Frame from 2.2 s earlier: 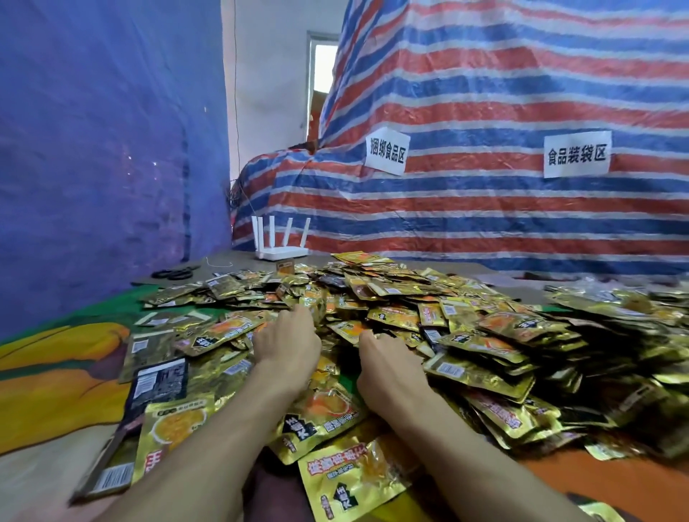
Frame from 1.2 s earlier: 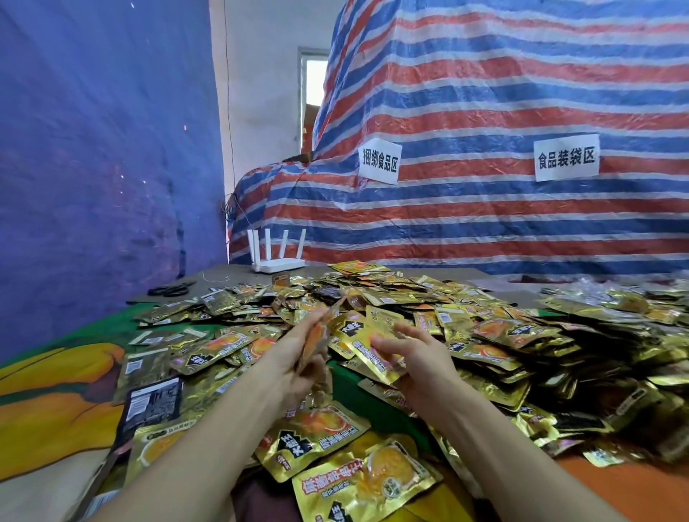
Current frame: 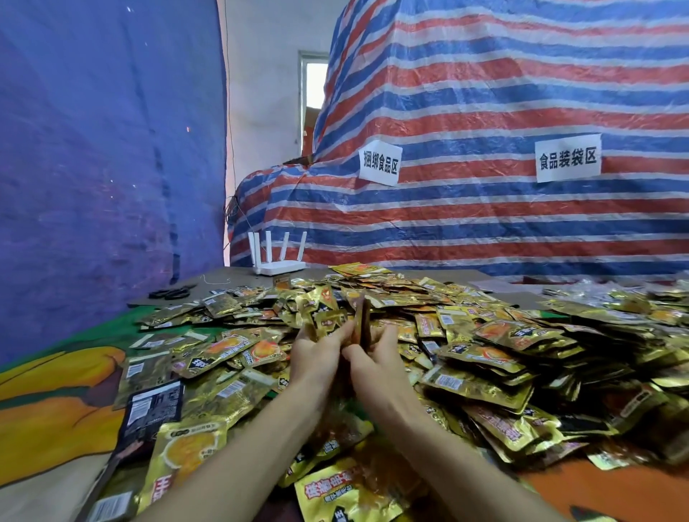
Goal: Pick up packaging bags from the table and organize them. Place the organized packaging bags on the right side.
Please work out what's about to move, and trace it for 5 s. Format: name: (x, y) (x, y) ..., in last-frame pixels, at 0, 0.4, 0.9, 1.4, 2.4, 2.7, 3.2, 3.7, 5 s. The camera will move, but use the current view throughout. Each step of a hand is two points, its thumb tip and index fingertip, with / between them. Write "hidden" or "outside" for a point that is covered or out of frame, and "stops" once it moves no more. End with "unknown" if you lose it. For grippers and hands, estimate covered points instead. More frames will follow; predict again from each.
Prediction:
stack of gold snack packets: (347, 332) (342, 341) (353, 330) (361, 355) (382, 347) (383, 348) (382, 349) (383, 350) (350, 364)
left hand: (351, 318)/(343, 330) (359, 304)/(357, 324) (400, 360)/(367, 299) (383, 370)/(375, 296) (400, 381)/(404, 305) (399, 382)/(404, 308) (397, 382)/(404, 310) (395, 381)/(409, 311) (371, 363)/(372, 349)
right hand: (343, 342)/(356, 338) (331, 405)/(356, 364) (354, 397)/(373, 365) (400, 299)/(398, 307) outside outside outside outside (384, 338)/(390, 341)

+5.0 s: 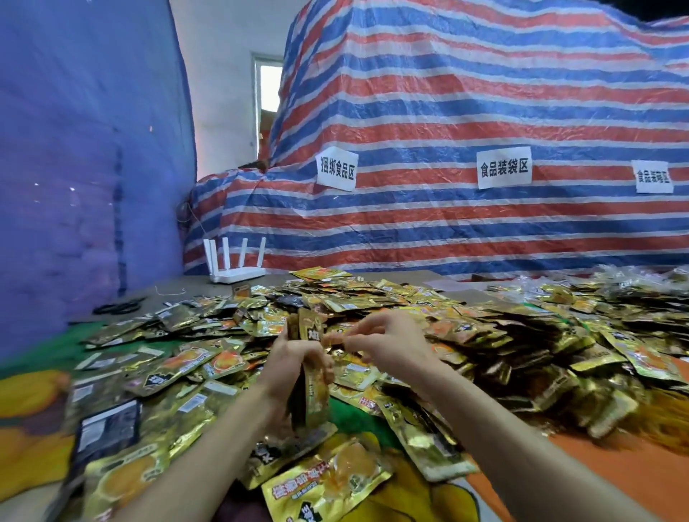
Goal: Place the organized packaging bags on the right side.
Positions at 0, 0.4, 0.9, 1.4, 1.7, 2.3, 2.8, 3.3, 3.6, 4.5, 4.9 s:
stack of gold snack packets: (310, 368) (304, 378) (300, 367) (301, 374) (274, 347) (301, 344) (318, 348) (443, 286) hidden hidden hidden
left hand: (330, 365)/(331, 352) (323, 371)/(318, 359) (314, 357)/(321, 335) (312, 349)/(321, 344) (271, 307)/(243, 305) (293, 301)/(286, 320) (318, 305)/(328, 320) (326, 317)/(325, 320) (307, 332)/(313, 325) (258, 374)/(242, 358) (246, 375)/(235, 360)
right hand: (341, 341)/(348, 343) (328, 355)/(334, 358) (372, 327)/(369, 331) (348, 338)/(347, 307) (291, 377)/(305, 336) (290, 368)/(303, 332) (298, 364)/(318, 328) (434, 303)/(450, 285) (475, 319)/(480, 314) (330, 378)/(338, 380) (323, 388)/(328, 384)

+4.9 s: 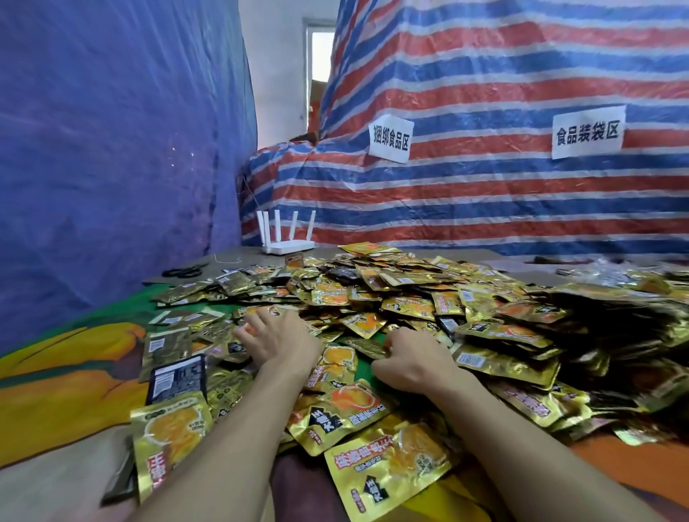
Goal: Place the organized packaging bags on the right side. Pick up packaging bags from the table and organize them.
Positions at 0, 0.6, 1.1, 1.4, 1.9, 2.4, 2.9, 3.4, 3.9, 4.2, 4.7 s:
stack of gold snack packets with barcode: hidden (318, 291) (331, 327) (326, 324) (376, 335) (389, 306) (401, 323) (393, 316) (391, 316) (390, 315) (389, 310)
left hand: (304, 342)/(293, 327) (292, 285)/(297, 276) (297, 296)/(297, 282) (288, 289)/(302, 302) (332, 290)/(347, 309) (390, 292)/(380, 277) (427, 354)/(416, 325) (408, 330)/(413, 310) (407, 336)/(407, 327) stops
right hand: (383, 362)/(388, 359) (397, 320)/(397, 319) (423, 284)/(414, 308) (429, 279)/(424, 322) (402, 285)/(400, 321) (408, 293)/(393, 293) (408, 281)/(388, 308) (456, 293)/(466, 318) outside outside outside

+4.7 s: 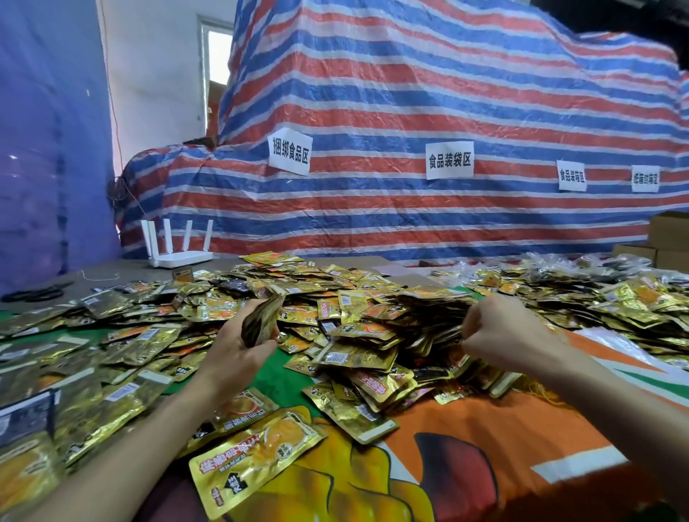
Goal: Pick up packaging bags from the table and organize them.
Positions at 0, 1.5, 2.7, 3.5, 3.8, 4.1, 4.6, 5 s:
stack of gold snack packets with barcode: (262, 321) (244, 344) (244, 314) (277, 320) (352, 280) (358, 312) hidden hidden
left hand: (280, 342)/(277, 336) (258, 329)/(282, 311) (256, 302)/(275, 290) (278, 310)/(285, 305) (265, 306)/(276, 311) (279, 320)/(281, 322) (286, 295)/(286, 298) (106, 472)/(118, 371)
right hand: (477, 342)/(475, 345) (327, 311)/(317, 303) (238, 346)/(262, 306) (272, 316)/(286, 307) (346, 275)/(351, 264) (362, 303)/(373, 302) (292, 341)/(294, 309) (252, 479)/(202, 401)

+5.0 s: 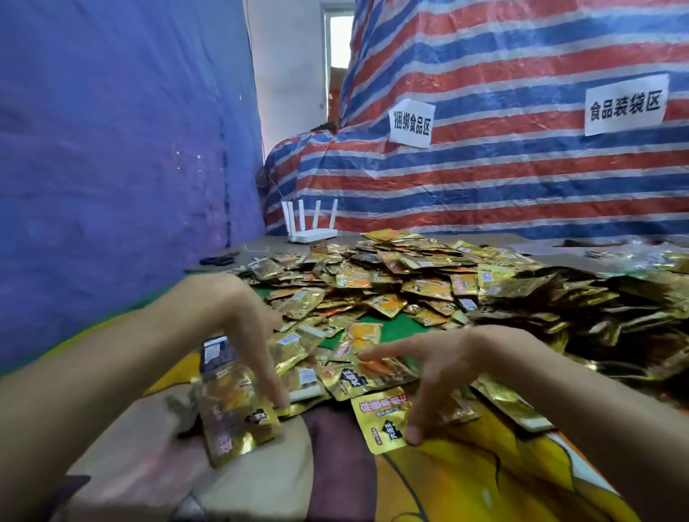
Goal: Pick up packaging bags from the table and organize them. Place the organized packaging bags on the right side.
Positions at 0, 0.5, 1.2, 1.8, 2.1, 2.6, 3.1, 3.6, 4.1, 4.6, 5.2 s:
stack of gold and orange snack packets: (401, 414) (374, 367) (413, 341) (403, 325) (403, 324) (415, 300) (433, 276) (409, 299) (412, 312) (421, 310) (433, 322)
black snack packet: (217, 353) (271, 338) (344, 318) stops
left hand: (290, 398)/(286, 321) (291, 431)/(289, 368) (338, 348)/(313, 321) (345, 338)/(322, 331) (340, 354)/(304, 343) (335, 279)/(332, 266) (352, 271)/(354, 263) (404, 270)/(396, 273) (417, 316)/(394, 280) (438, 340)/(431, 307) (444, 351)/(443, 321)
right hand: (405, 436)/(353, 356) (378, 401)/(377, 355) (380, 352)/(402, 334) (399, 325)/(401, 308) (398, 315)/(398, 300) (410, 296)/(421, 285) (427, 277)/(434, 264) (429, 301)/(415, 284) (434, 278)/(402, 287) (431, 270)/(412, 290) (578, 297)/(602, 325)

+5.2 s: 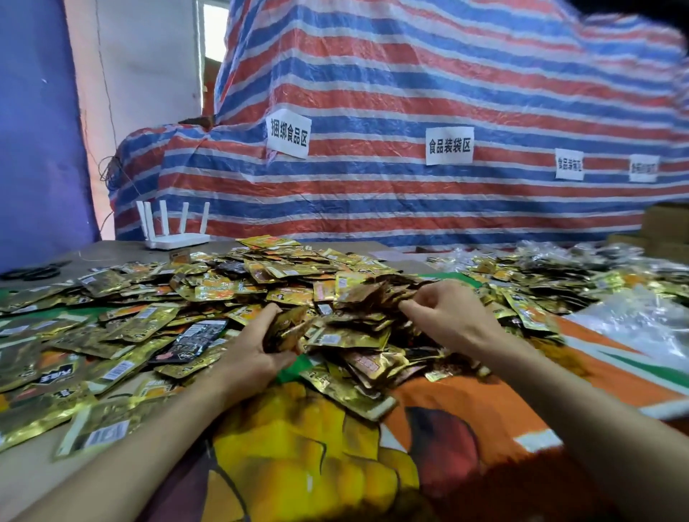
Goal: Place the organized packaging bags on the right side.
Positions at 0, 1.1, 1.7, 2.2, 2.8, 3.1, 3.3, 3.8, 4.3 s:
stack of gold and orange snack packets: (286, 332) (256, 325) (252, 335) (235, 325) (212, 308) (237, 305) (241, 304) stops
left hand: (296, 357)/(294, 330) (283, 330)/(289, 306) (270, 335)/(280, 325) (255, 316)/(275, 297) (231, 294)/(242, 288) (248, 288)/(269, 277) (247, 286)/(269, 272) (251, 290)/(274, 278) (254, 291)/(270, 280)
right hand: (395, 301)/(409, 322) (481, 298)/(482, 299) (278, 313)/(281, 312) (298, 307)/(298, 318) (265, 319)/(277, 278) (227, 348)/(245, 293) (233, 343)/(253, 293) (225, 341)/(259, 306) (245, 325)/(250, 301)

